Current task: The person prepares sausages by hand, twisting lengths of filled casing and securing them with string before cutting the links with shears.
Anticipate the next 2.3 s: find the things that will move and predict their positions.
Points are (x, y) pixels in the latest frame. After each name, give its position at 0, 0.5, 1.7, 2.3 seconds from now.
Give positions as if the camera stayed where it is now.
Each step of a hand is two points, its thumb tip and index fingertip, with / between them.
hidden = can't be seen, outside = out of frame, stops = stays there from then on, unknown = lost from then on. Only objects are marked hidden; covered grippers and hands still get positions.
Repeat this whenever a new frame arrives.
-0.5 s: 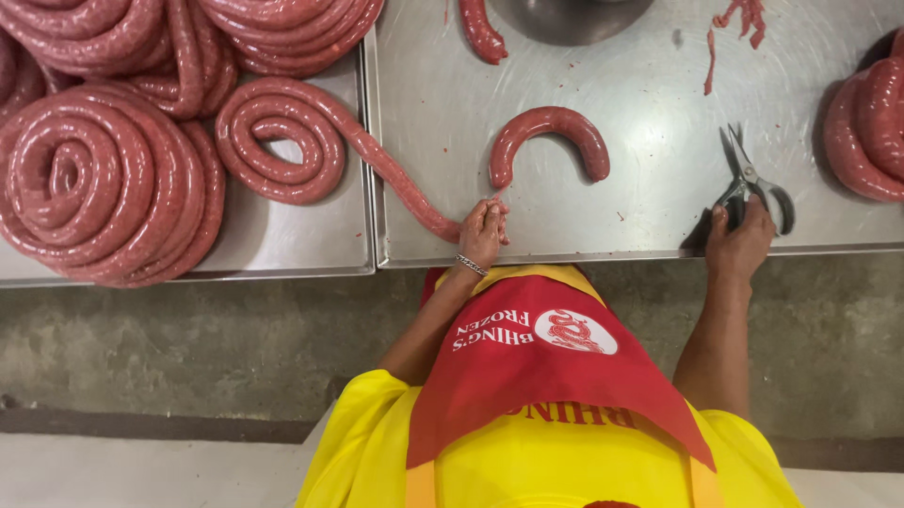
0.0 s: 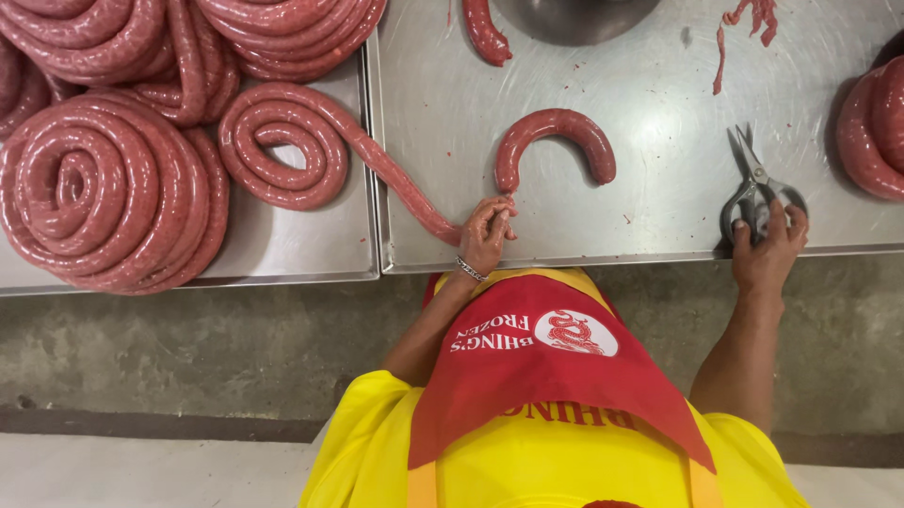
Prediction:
metal shears with dark handles: (757, 181) (706, 209) (563, 228) (654, 217)
left hand: (505, 212)/(513, 212) (508, 209)/(516, 210) (516, 216)/(522, 219) (520, 219)/(530, 219)
right hand: (743, 224)/(771, 205) (694, 241)/(706, 226) (571, 251)/(592, 224) (651, 241)/(673, 226)

